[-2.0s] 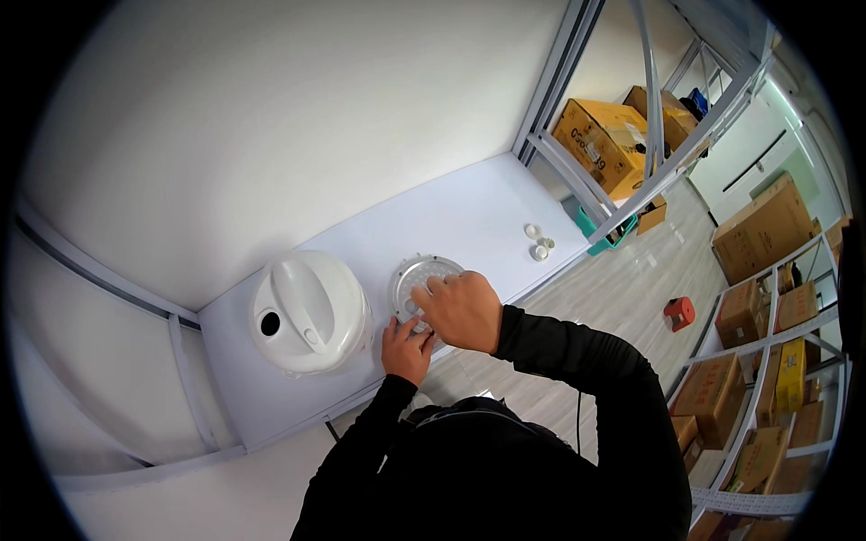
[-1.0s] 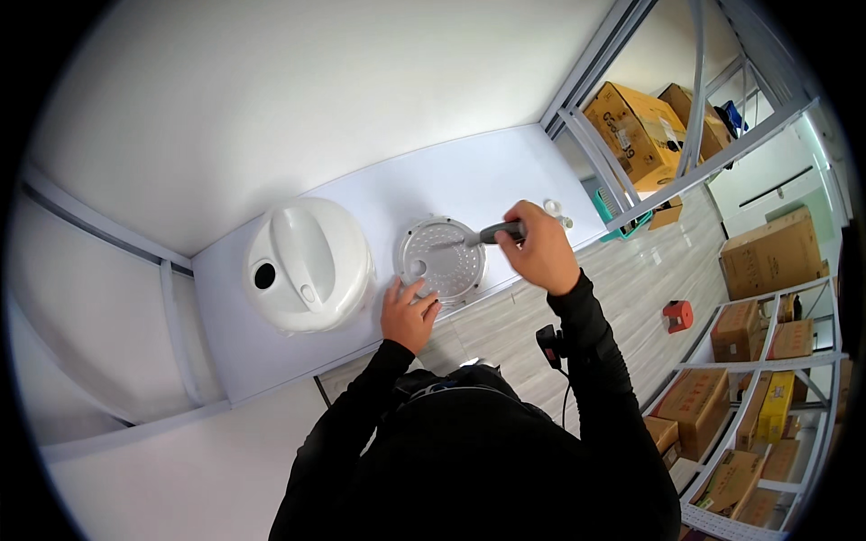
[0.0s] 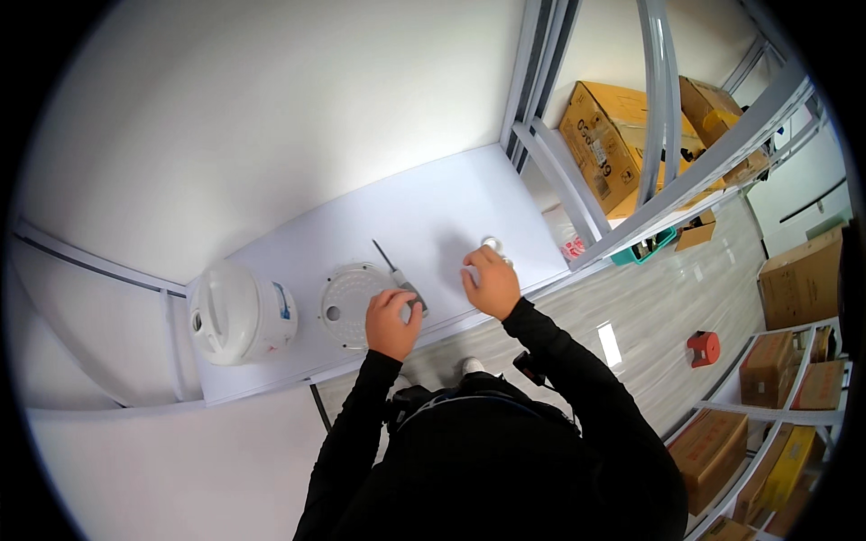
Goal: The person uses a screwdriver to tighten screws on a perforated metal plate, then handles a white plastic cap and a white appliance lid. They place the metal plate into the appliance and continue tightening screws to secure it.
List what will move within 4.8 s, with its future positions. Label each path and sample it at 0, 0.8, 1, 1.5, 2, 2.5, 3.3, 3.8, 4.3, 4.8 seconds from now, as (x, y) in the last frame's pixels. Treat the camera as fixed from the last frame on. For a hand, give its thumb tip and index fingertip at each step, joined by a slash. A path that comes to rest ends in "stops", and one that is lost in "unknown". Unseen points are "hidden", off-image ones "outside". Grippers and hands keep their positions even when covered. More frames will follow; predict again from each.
white plastic valve cap: (479, 274) (476, 272) (452, 270) (409, 323) (382, 335) (337, 373) (317, 401) (314, 392) stops
white plastic valve insert: (500, 267) (506, 267) (501, 265) (432, 323) (398, 334) (347, 386) (329, 414) (321, 410) stops
left hand: (418, 307)/(412, 298) (480, 278)/(470, 263) (440, 272)/(446, 259) (392, 329)/(395, 300) (388, 344)/(373, 312) (347, 381)/(335, 345) (331, 407)/(320, 375) (327, 399)/(315, 364) stops
right hand: (466, 274)/(467, 266) (503, 277)/(504, 258) (494, 280)/(495, 253) (435, 332)/(429, 309) (406, 345)/(396, 325) (363, 390)/(353, 376) (351, 412)/(335, 405) (337, 410)/(325, 399) stops

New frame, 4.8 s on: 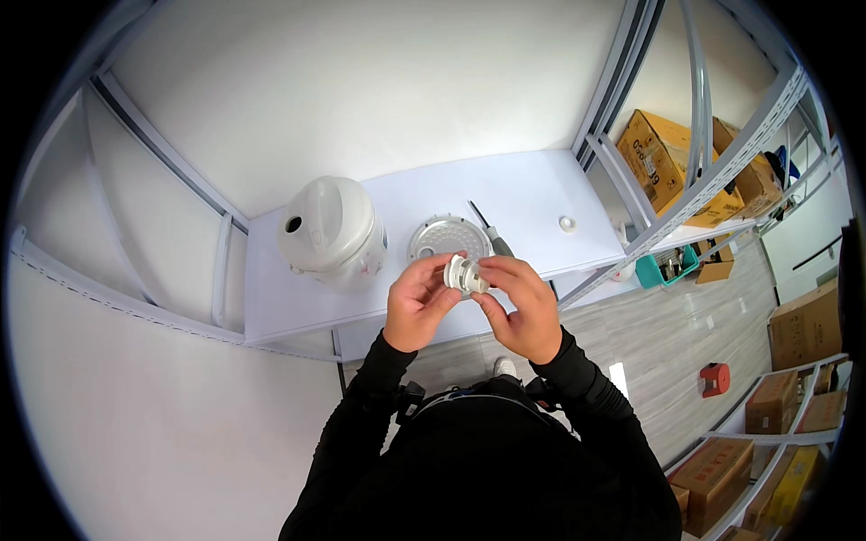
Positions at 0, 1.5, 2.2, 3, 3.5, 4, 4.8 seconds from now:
white plastic valve cap: (455, 273) (456, 286) (457, 286) (474, 261) (504, 229) (517, 223) (346, 300)
white plastic valve insert: (476, 280) (476, 289) (475, 288) (489, 263) (514, 234) (526, 228) hidden
white plastic ring cap: (567, 223) (567, 223) (567, 223) (567, 223) (565, 225) (555, 229) (480, 218)
left hand: (457, 294)/(452, 255) (458, 308)/(454, 267) (459, 309)/(456, 267) (478, 279)/(474, 245) (507, 238)/(502, 217) (518, 219)/(516, 218) (364, 299)/(336, 284)
right hand: (476, 297)/(481, 272) (475, 305)/(479, 278) (472, 306)/(477, 278) (486, 278)/(493, 259) (559, 241)/(565, 214) (557, 239)/(555, 221) (466, 232)/(463, 220)

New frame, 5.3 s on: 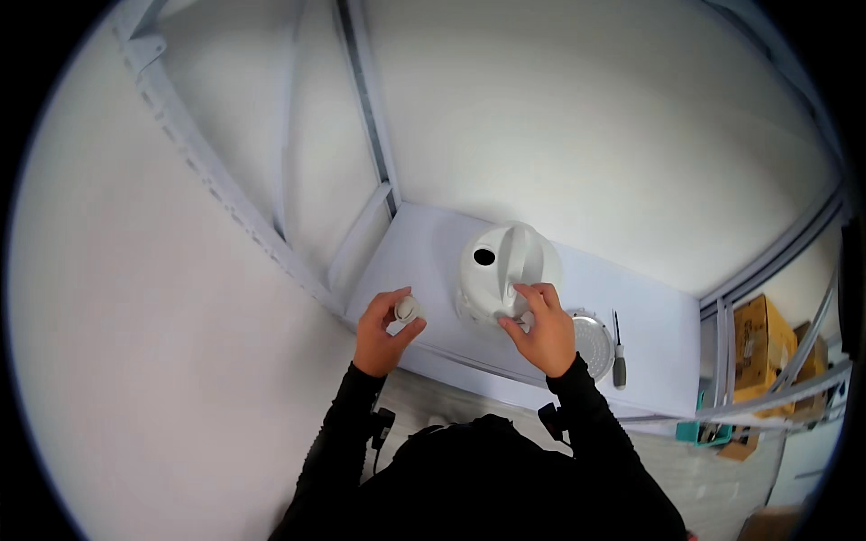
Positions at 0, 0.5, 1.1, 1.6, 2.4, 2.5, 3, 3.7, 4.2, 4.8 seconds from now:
white plastic valve cap: (406, 310) (440, 274) (471, 225) (493, 236) (492, 233) (492, 232) hidden hidden hidden hidden
white plastic valve insert: hidden (450, 281) (479, 235) hidden hidden hidden hidden (480, 200) hidden hidden
white plastic ring cap: (526, 319) hidden hidden hidden hidden hidden (557, 242) (496, 209) (478, 198) (477, 194)
white rice cooker lid: (510, 272) (510, 272) (516, 251) (519, 256) (519, 249) (520, 248) (528, 213) (512, 196) stops
left hand: (420, 323)/(411, 291) (446, 289)/(440, 255) (472, 236)/(482, 213) (486, 237)/(502, 228) (479, 234)/(500, 230) (477, 235)/(500, 227) (486, 222)/(504, 197) (462, 183)/(481, 182) (468, 189)/(485, 183) (478, 205)/(482, 188)
right hand: (505, 322)/(518, 290) (496, 324)/(499, 284) (502, 298)/(516, 270) (504, 295)/(521, 269) (506, 283)/(527, 259) (506, 282)/(528, 258) (535, 237)/(569, 223) (479, 223)/(508, 211) (471, 214)/(490, 196) (475, 213)/(490, 197)

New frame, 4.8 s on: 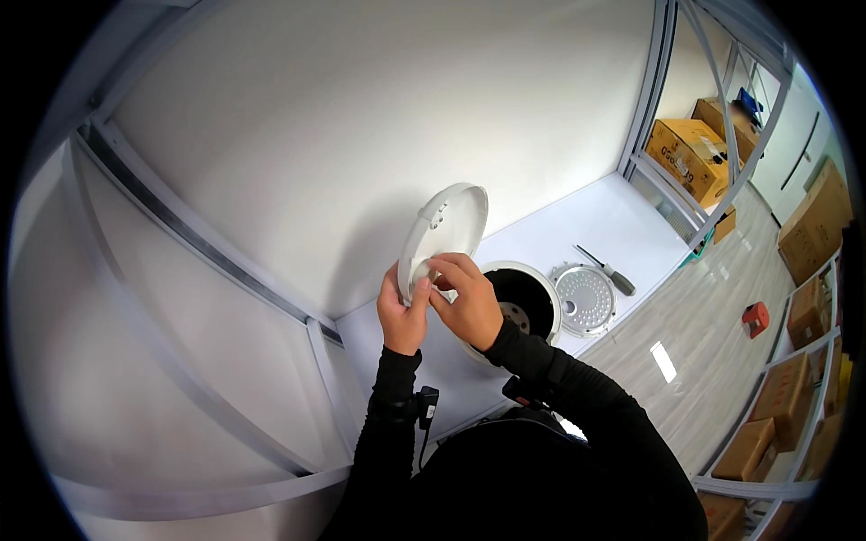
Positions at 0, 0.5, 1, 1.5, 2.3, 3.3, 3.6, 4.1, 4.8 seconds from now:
white plastic ring cap: (425, 275) (425, 276) (425, 277) (423, 278) (428, 279) (430, 283) (441, 287) hidden hidden
white rice cooker lid: (444, 241) (449, 241) (446, 239) (445, 240) (450, 244) (452, 247) (460, 249) (465, 249) (470, 254)
right hand: (430, 289)/(431, 263) (441, 271)/(437, 261) (438, 270)/(437, 261) (439, 275)/(437, 268) (445, 274)/(442, 267) (445, 278)/(442, 269) stops

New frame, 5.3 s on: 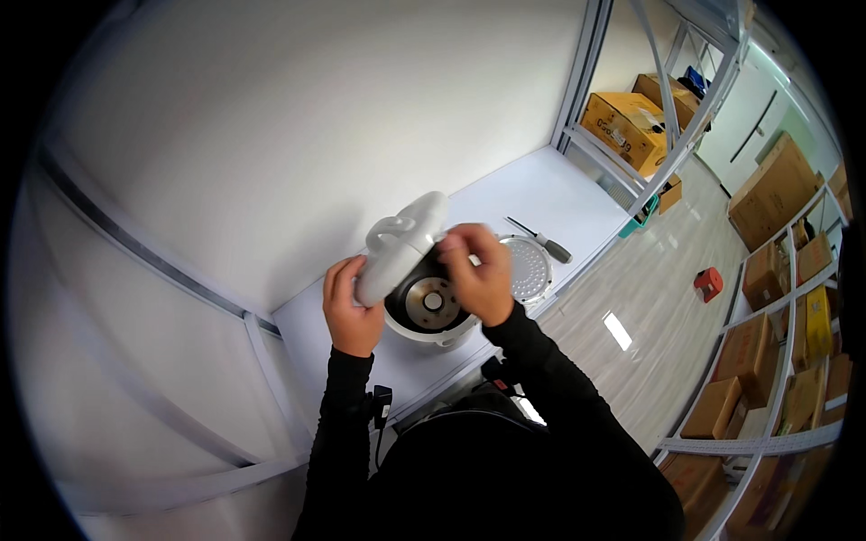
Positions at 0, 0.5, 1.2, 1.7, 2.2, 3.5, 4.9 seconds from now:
round perforated metal plate: (518, 270) (518, 270) (518, 270) (518, 270) (512, 268) (543, 245) (368, 233)
white rice cooker lid: (402, 248) (423, 268) (348, 219) stops
left hand: (374, 283)/(363, 258) (403, 309)/(392, 272) (321, 251)/(319, 245) (320, 285)/(267, 279) (545, 299)/(537, 274) (537, 306)/(512, 276) (336, 275)/(311, 282)
right hand: (446, 242)/(445, 233) (476, 284)/(485, 255) (523, 286)/(534, 268) (544, 272)/(555, 258) (535, 272)/(537, 251) (550, 220)/(536, 217) (396, 207)/(406, 202)

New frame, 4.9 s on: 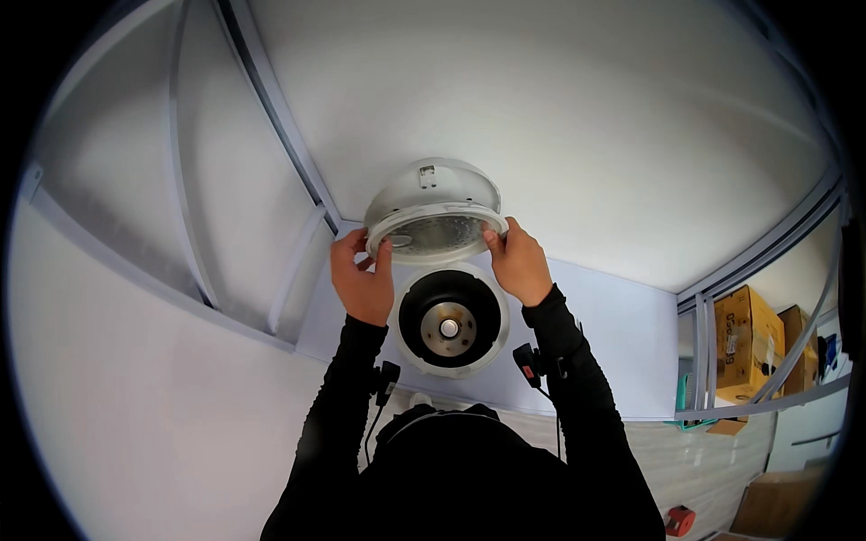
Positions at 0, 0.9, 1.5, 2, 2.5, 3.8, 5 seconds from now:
gray-handled screwdriver: hidden hidden hidden hidden (584, 360) (460, 323) (454, 327)
left hand: (388, 242)/(365, 230) (389, 243)/(362, 233) (391, 256)/(349, 237) (507, 319)/(504, 307) (554, 392)/(556, 385) (420, 332)/(418, 302) (423, 334)/(418, 314)
right hand: (485, 232)/(500, 235) (477, 229)/(498, 227) (487, 247)/(510, 231) (552, 322)/(577, 296) (573, 381)/(587, 360) (462, 328)/(482, 299) (457, 329)/(476, 308)

